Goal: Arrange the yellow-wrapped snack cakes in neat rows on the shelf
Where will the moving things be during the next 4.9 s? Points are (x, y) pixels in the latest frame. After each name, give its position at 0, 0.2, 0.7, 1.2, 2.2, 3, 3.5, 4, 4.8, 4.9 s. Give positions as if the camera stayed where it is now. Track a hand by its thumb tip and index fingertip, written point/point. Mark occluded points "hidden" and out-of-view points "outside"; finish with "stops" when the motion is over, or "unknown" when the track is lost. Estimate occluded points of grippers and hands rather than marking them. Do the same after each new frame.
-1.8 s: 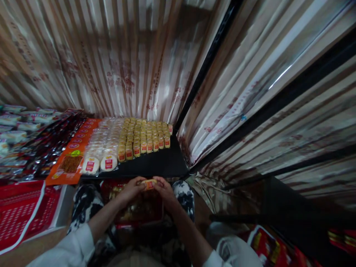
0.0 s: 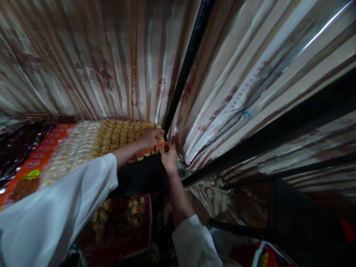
yellow-wrapped snack cake: (161, 145) (163, 137) (161, 135) (161, 133) stops
yellow-wrapped snack cake: hidden hidden hidden hidden hidden hidden hidden hidden (123, 201) (131, 192)
left hand: (157, 139)/(166, 133) (160, 132)/(166, 128) (157, 132)/(162, 132) (160, 133)/(161, 136) (157, 143)/(162, 143) (116, 213)/(119, 209) unknown
right hand: (161, 147)/(162, 142) (163, 141)/(165, 135) (162, 139)/(163, 133) (162, 137)/(162, 132) (164, 142)/(165, 136) (121, 214)/(116, 206) unknown

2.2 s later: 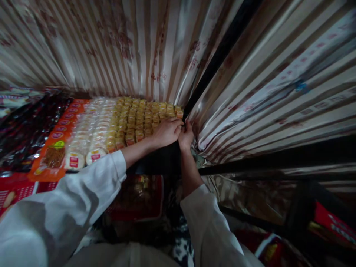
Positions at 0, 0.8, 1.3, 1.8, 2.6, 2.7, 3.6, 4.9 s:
yellow-wrapped snack cake: hidden hidden hidden hidden (135, 183) (144, 177) (186, 121) (181, 121)
left hand: (179, 127)/(184, 128) (131, 187)/(133, 184) unknown
right hand: (183, 127)/(185, 121) (135, 188)/(131, 182) unknown

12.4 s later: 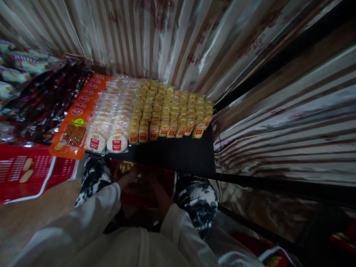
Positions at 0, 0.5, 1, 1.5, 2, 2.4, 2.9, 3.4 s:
yellow-wrapped snack cake: hidden hidden hidden (160, 179) (201, 154) (222, 129) (210, 131) (209, 129)

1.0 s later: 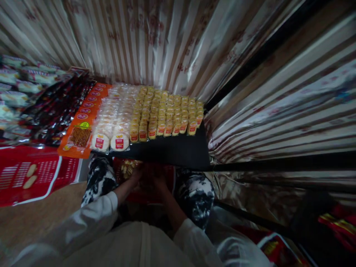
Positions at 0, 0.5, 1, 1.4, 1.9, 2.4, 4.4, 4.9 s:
yellow-wrapped snack cake: hidden (160, 173) (194, 146) (210, 125) (202, 128) (200, 126) stops
right hand: (150, 172)/(152, 166) (163, 180)/(161, 171) (193, 155)/(197, 145) (208, 131)/(214, 126) (200, 130)/(200, 127) (201, 130)/(202, 123) unknown

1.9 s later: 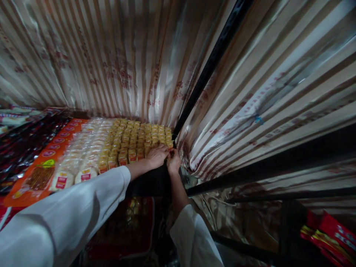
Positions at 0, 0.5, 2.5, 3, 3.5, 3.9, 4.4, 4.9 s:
yellow-wrapped snack cake: hidden hidden hidden hidden hidden (127, 214) (155, 187) (161, 167)
left hand: (165, 156)/(170, 156) (167, 158)/(170, 155) (126, 198)/(128, 201) unknown

